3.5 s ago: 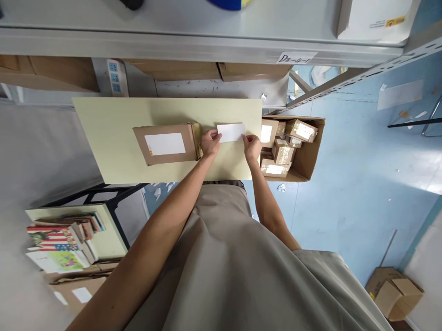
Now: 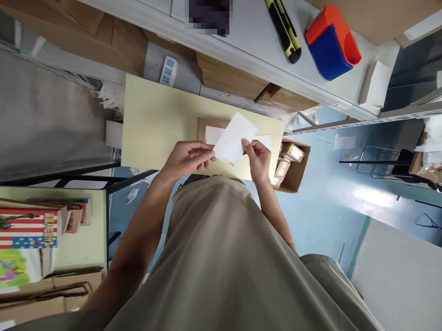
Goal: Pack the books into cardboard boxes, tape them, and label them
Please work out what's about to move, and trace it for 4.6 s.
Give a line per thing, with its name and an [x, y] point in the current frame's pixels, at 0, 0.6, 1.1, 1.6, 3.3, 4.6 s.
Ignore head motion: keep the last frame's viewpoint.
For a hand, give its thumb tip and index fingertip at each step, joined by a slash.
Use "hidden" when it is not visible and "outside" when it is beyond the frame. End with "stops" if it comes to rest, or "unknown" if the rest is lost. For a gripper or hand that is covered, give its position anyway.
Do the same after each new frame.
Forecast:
white adhesive label: [235, 139] [196, 130] [172, 126] [167, 139] [187, 141] [222, 143]
left hand: [218, 154]/[214, 155] [173, 152]/[173, 152] [144, 146]/[147, 148] [130, 144]/[133, 147] unknown
right hand: [244, 138]/[245, 152] [203, 128]/[212, 145] [178, 123]/[194, 142] [154, 134]/[169, 143] [196, 140]/[203, 148] [237, 146]/[235, 151]

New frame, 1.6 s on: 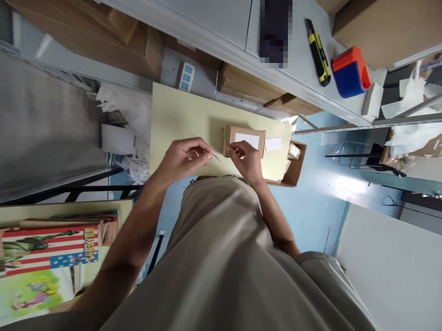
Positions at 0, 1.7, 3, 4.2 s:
white adhesive label: [229, 149] [241, 149] [260, 148] [244, 142]
right hand: [223, 145]/[226, 152] [253, 149]/[252, 154] [270, 150]/[264, 154] [254, 142]/[253, 148]

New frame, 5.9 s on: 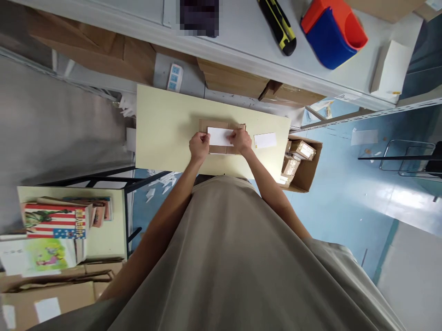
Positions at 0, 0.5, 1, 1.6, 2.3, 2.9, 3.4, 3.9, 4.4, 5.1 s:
small taped cardboard box: [222, 137] [222, 137] [222, 137] [222, 137] [224, 139] [227, 140] [234, 165] [234, 170] [268, 181] [281, 177]
left hand: [207, 134]/[208, 137] [208, 134]/[210, 138] [208, 138]/[210, 138] [211, 145]/[208, 141] [207, 146]/[206, 142] [204, 159]/[208, 151] [215, 163]/[215, 163] [227, 167]/[223, 170] [272, 178]/[267, 178] [299, 175]/[295, 172]
right hand: [228, 137]/[229, 138] [217, 136]/[218, 137] [209, 127]/[216, 138] [208, 140]/[214, 143] [229, 148]/[233, 148] [240, 157]/[242, 150] [250, 169]/[252, 175] [254, 174]/[262, 178] [296, 188]/[295, 193] [308, 194]/[301, 199]

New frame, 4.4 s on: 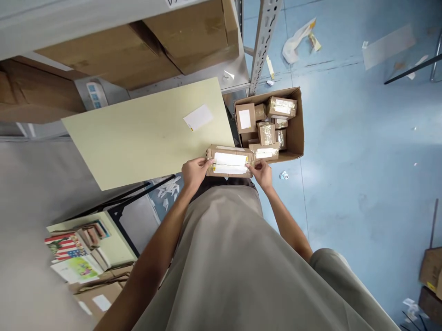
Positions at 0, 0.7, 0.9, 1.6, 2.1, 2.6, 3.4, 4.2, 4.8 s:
small taped cardboard box: [230, 162] [249, 152] [252, 141] [251, 118] [251, 118] [251, 118] hidden hidden hidden
American flag cover book: [65, 246] [65, 246] [65, 246] [65, 246] [65, 246] [65, 246] [65, 246] [71, 248] [55, 259]
left hand: [212, 160]/[210, 161] [239, 145]/[238, 142] [246, 129]/[250, 121] [231, 101]/[231, 90] [204, 149]/[208, 145] [126, 183]/[133, 176] [48, 284]/[71, 266] [81, 256]/[91, 251] [32, 287]/[58, 272]
right hand: [245, 162]/[255, 167] [265, 164]/[268, 171] [265, 159]/[264, 166] [247, 141]/[248, 150] [238, 136]/[242, 145] [145, 159]/[163, 156] [18, 273]/[50, 254] [59, 249]/[69, 240] [63, 256]/[67, 248]

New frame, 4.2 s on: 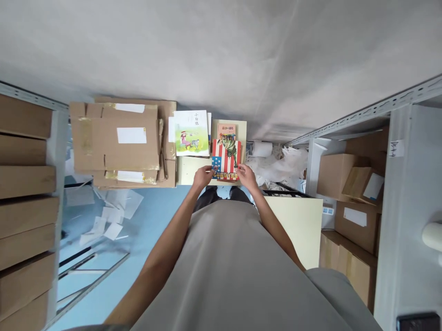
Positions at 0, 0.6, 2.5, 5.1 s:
white and green picture book: [191, 132] [191, 132] [196, 136] [137, 142]
left hand: [216, 169]/[214, 168] [212, 157]/[212, 160] unknown
right hand: [234, 167]/[236, 165] [225, 166]/[229, 162] [197, 153]/[209, 145] [155, 149]/[156, 148]

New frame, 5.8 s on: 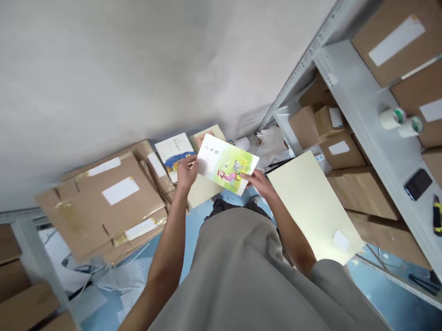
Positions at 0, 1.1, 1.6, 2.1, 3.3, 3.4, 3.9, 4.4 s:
white and green picture book: [227, 165] [344, 195] [371, 208] [353, 207] [358, 200] [358, 200] [358, 196] [360, 208]
left hand: [199, 160]/[199, 157] [356, 201]/[341, 192] [367, 228]/[357, 213] [352, 201]/[333, 194] [348, 186]/[332, 179] [349, 188]/[332, 180] [351, 199]/[335, 190] [355, 196]/[344, 191]
right hand: [240, 175]/[240, 173] [343, 215]/[344, 207] [360, 215]/[354, 203] [372, 219]/[353, 205] [376, 212]/[355, 200] [378, 214]/[356, 200] [375, 212]/[357, 198] [377, 218]/[366, 210]

